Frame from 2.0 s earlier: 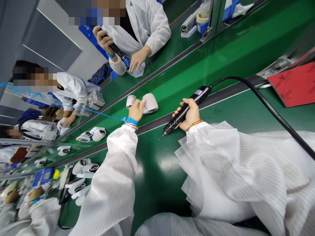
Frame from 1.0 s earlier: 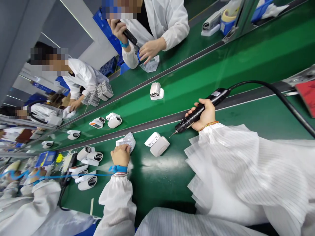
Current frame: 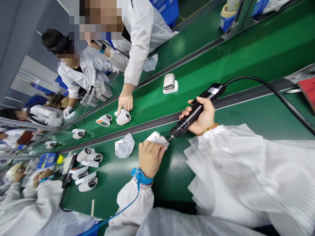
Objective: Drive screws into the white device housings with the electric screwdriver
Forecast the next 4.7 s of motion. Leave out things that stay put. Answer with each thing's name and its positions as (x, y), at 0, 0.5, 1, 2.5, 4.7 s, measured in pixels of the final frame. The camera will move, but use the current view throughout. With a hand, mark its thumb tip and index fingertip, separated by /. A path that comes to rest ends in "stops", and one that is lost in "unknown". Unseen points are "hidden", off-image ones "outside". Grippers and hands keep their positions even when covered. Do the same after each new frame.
white device housing with grey cuff: (157, 140) (157, 140) (159, 141) (170, 152) (131, 100)
left hand: (166, 146)/(162, 148) (168, 146)/(164, 148) (170, 146)/(162, 141) (172, 160)/(165, 141) (142, 99)/(138, 97)

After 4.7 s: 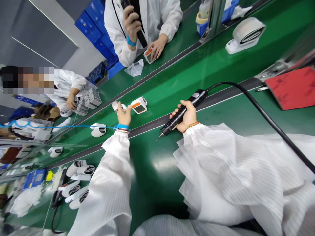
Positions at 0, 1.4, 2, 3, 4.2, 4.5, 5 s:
black electric screwdriver: (185, 112) (184, 113) (181, 115) (177, 116) (183, 110) (182, 110) (180, 113)
white device housing with grey cuff: (119, 107) (160, 83) stops
white device housing with grey cuff: (139, 106) (139, 106) (139, 106) (139, 106) (152, 147) (158, 156) (160, 156)
left hand: (131, 105)/(126, 103) (121, 154)/(120, 154) (132, 159)/(132, 161) (154, 154)/(153, 156) (157, 153)/(142, 138) (160, 165)/(151, 145) (160, 165)/(154, 143)
right hand: (182, 100)/(181, 106) (181, 102)/(180, 108) (179, 104)/(176, 109) (175, 104)/(171, 110) (183, 98)/(177, 104) (180, 98)/(175, 104) (173, 109)/(169, 109)

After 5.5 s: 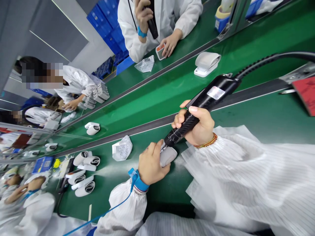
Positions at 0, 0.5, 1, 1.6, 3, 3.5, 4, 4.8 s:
black electric screwdriver: (199, 110) (201, 110) (201, 112) (194, 112) (195, 112) (187, 119) (191, 116) (193, 114)
white device housing with grey cuff: (167, 154) (169, 154) (171, 155) (166, 152) (122, 97) stops
left hand: (167, 163)/(163, 140) (167, 163)/(165, 142) (167, 162)/(167, 144) (164, 161)/(160, 135) (128, 150)/(127, 150) (123, 149)/(125, 150) (148, 146)/(150, 141) (166, 141)/(167, 138)
right hand: (190, 107)/(184, 106) (186, 112)/(182, 111) (182, 115)/(180, 116) (193, 100)/(189, 105) (189, 105)/(190, 106) (189, 105)/(188, 109) (190, 107)/(189, 109) (190, 105)/(189, 109)

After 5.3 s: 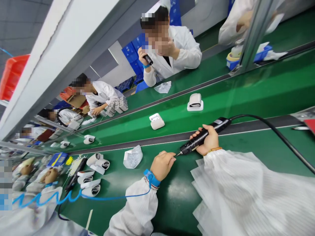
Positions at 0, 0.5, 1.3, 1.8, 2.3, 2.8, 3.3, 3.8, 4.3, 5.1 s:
white device housing with grey cuff: (157, 121) (157, 121) (177, 116) (164, 162) (174, 167) (175, 168) (176, 168) (177, 167) (176, 163) (164, 106)
left hand: (175, 158)/(176, 155) (177, 156)/(179, 149) (179, 125)/(171, 110) (165, 173)/(160, 150) (171, 179)/(169, 157) (171, 178)/(169, 157) (172, 178)/(170, 157) (172, 177)/(171, 158) (168, 178)/(170, 152) (145, 145)/(143, 145)
right hand: (202, 125)/(202, 129) (205, 123)/(204, 127) (205, 124)/(204, 128) (203, 125)/(200, 128) (203, 125)/(199, 127) (200, 129)/(195, 129) (196, 135)/(194, 135) (192, 136)/(190, 137) (204, 124)/(201, 129) (205, 124)/(205, 129)

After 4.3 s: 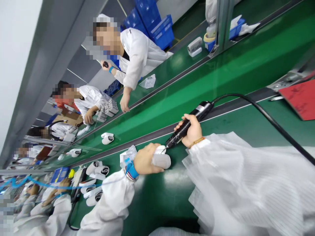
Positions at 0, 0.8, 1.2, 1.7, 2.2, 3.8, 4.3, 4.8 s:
white device housing with grey cuff: (161, 158) (142, 108) stops
left hand: (162, 171)/(161, 147) (137, 144)/(136, 145) (134, 160)/(134, 160) (129, 160)/(129, 162) (127, 160)/(127, 162) (176, 147)/(173, 149) (175, 145)/(170, 144) (174, 147)/(172, 146)

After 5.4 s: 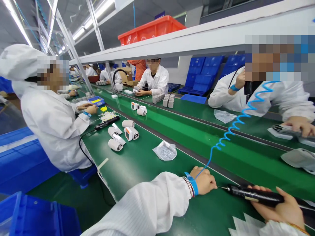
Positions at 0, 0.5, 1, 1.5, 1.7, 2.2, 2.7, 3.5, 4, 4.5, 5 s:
black electric screwdriver: (263, 196) (266, 198) (263, 199) (270, 200) (275, 203) (275, 202) (279, 203) (276, 203) stops
left hand: (220, 188)/(215, 186) (221, 189)/(214, 187) (220, 190)/(214, 183) (218, 188)/(212, 184) (218, 188)/(213, 183) (219, 188)/(212, 184) (221, 190)/(218, 186) (222, 195)/(222, 186) (222, 195)/(222, 187) (222, 195)/(221, 187) (223, 185)/(220, 172)

